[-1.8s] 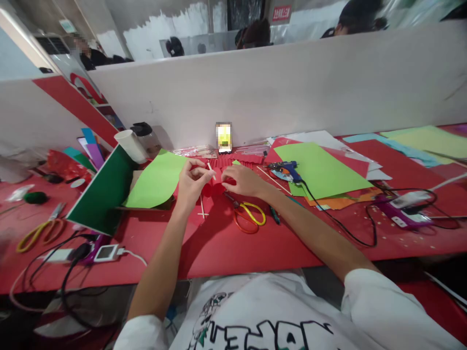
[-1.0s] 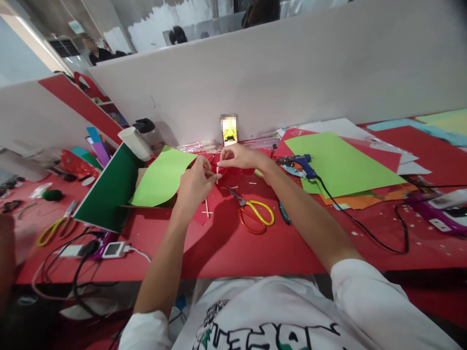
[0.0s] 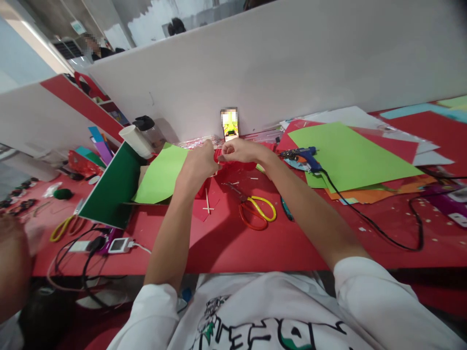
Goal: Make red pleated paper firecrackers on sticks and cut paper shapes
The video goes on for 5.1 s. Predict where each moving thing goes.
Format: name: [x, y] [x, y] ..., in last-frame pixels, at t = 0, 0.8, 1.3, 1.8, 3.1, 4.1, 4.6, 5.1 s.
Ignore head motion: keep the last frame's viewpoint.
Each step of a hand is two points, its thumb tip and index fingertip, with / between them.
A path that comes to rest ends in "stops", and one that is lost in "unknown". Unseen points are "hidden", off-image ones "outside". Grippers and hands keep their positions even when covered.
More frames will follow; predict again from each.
red pleated paper firecracker bundle: [239, 167] [239, 167] [239, 167] [234, 170] [232, 170] [229, 169] [230, 169] [234, 173]
left hand: [217, 168]/[214, 156] [215, 164]/[216, 155] [215, 171]/[216, 159] [212, 168]/[209, 161] [217, 168]/[219, 172] [213, 172]/[216, 173] [210, 171]/[213, 173] [213, 169]/[219, 173]
right hand: [219, 162]/[225, 160] [220, 162]/[226, 160] [217, 166]/[221, 163] [216, 165]/[222, 163] [215, 164]/[220, 163] [224, 157]/[224, 155] [222, 159]/[223, 158] [229, 155]/[230, 154]

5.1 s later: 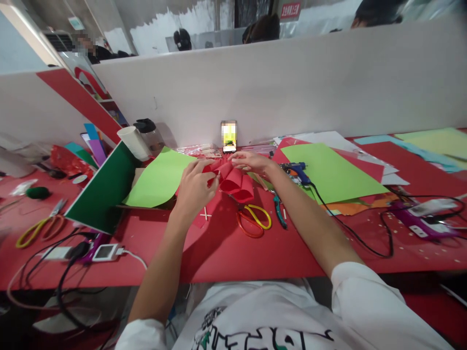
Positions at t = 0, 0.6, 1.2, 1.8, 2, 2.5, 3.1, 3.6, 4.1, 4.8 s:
red pleated paper firecracker bundle: [235, 181] [238, 181] [238, 181] [245, 181] [245, 181] [241, 180] [240, 180] [239, 180] [243, 175] [246, 186]
left hand: [216, 175]/[220, 180] [222, 179]/[227, 183] [224, 179]/[225, 184] [221, 173]/[227, 172] [226, 175]/[232, 173] [224, 183]/[229, 187] [216, 182]/[225, 188] [221, 181]/[222, 188] [212, 165]/[212, 168] [218, 166]/[215, 168]
right hand: [229, 163]/[229, 163] [235, 164]/[236, 160] [237, 164]/[236, 161] [241, 160]/[241, 156] [241, 159]/[240, 156] [236, 161]/[237, 157] [235, 162]/[236, 159] [236, 161]/[235, 158] [244, 159]/[243, 157] [212, 180]/[219, 182]

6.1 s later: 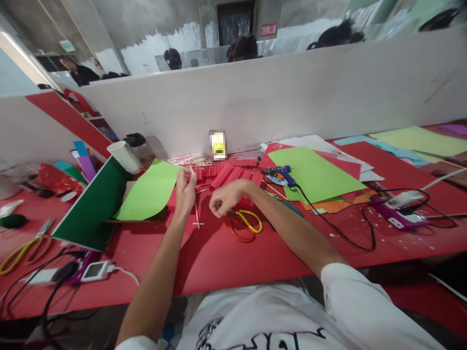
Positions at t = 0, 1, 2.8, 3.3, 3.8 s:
red pleated paper firecracker bundle: [236, 177] [236, 177] [244, 187] stops
short wooden stick: [191, 171] [203, 173] hidden hidden hidden
lime green paper sheet: [316, 175] [316, 175] hidden [319, 172] [311, 163]
left hand: [196, 171]/[194, 178] [206, 174]/[205, 177] [235, 181]/[233, 184] [259, 156]/[260, 158] [246, 179]/[247, 178]
right hand: [220, 214]/[221, 216] [207, 182]/[210, 183] unknown

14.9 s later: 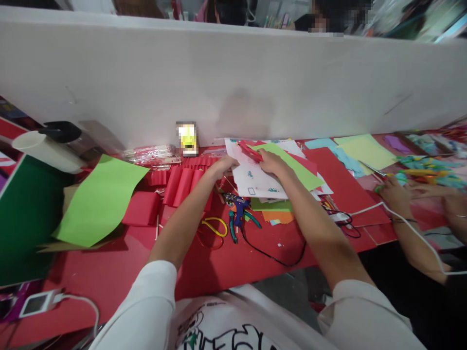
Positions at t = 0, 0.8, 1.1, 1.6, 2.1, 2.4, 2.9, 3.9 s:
white floral-patterned sheet: [252, 173] [211, 200] [193, 186] [201, 191] [174, 153] [182, 182] [151, 181] [106, 190]
lime green paper sheet: [293, 166] [294, 185] [294, 206] stops
red paper sheet: [277, 157] [291, 168] [304, 179] stops
left hand: [239, 166]/[239, 162] [163, 194]/[170, 181] [153, 198]/[150, 188] [172, 208]/[175, 199] [196, 224]/[192, 201] [123, 242]/[161, 213] [168, 213]/[165, 205] [169, 213]/[164, 202]

